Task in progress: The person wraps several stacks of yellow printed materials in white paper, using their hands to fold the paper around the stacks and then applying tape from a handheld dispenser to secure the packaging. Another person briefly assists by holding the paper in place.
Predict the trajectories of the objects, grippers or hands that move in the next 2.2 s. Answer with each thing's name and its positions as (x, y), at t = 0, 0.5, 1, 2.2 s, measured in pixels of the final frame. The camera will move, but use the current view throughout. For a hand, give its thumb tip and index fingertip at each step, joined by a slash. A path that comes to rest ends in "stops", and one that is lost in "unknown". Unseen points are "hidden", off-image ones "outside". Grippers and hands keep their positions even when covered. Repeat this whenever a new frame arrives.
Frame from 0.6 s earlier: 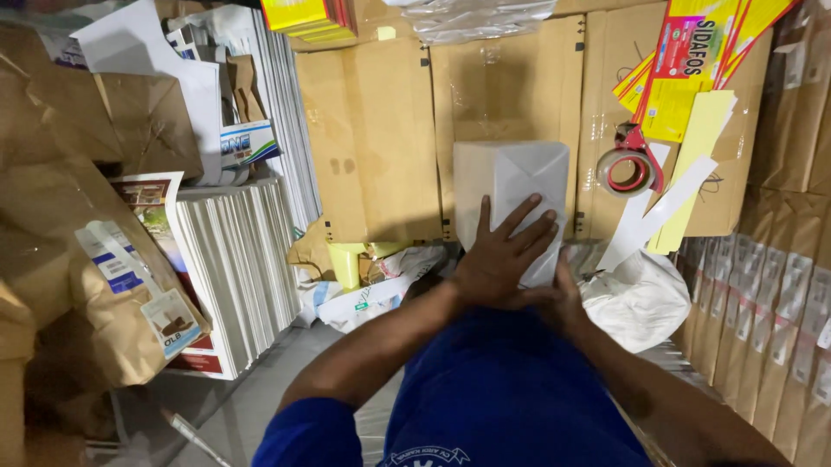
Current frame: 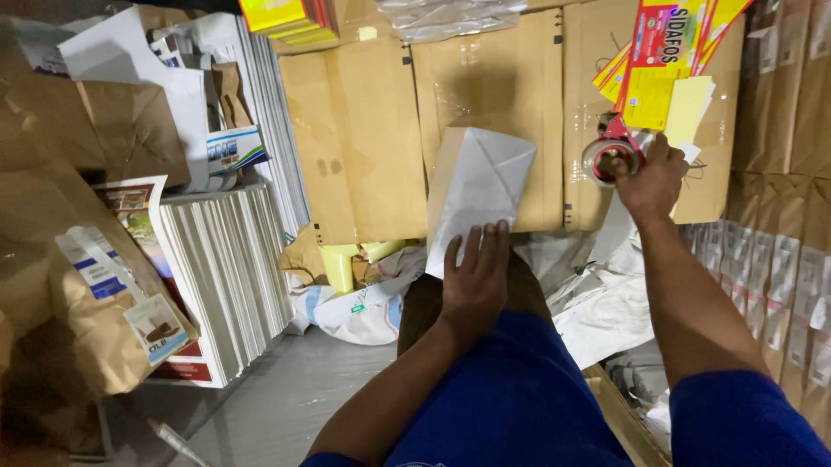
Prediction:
white paper-wrapped package: (478, 192) (473, 198) (467, 214) (474, 191)
red handheld tape dispenser: (614, 153) (604, 191) (453, 292) hidden
left hand: (498, 263)/(500, 226) (499, 274)/(505, 238) (503, 277)/(506, 245) (555, 191)/(552, 146)
right hand: (621, 166)/(663, 136) (631, 172)/(641, 139) (503, 244)/(476, 223) (543, 211)/(542, 185)

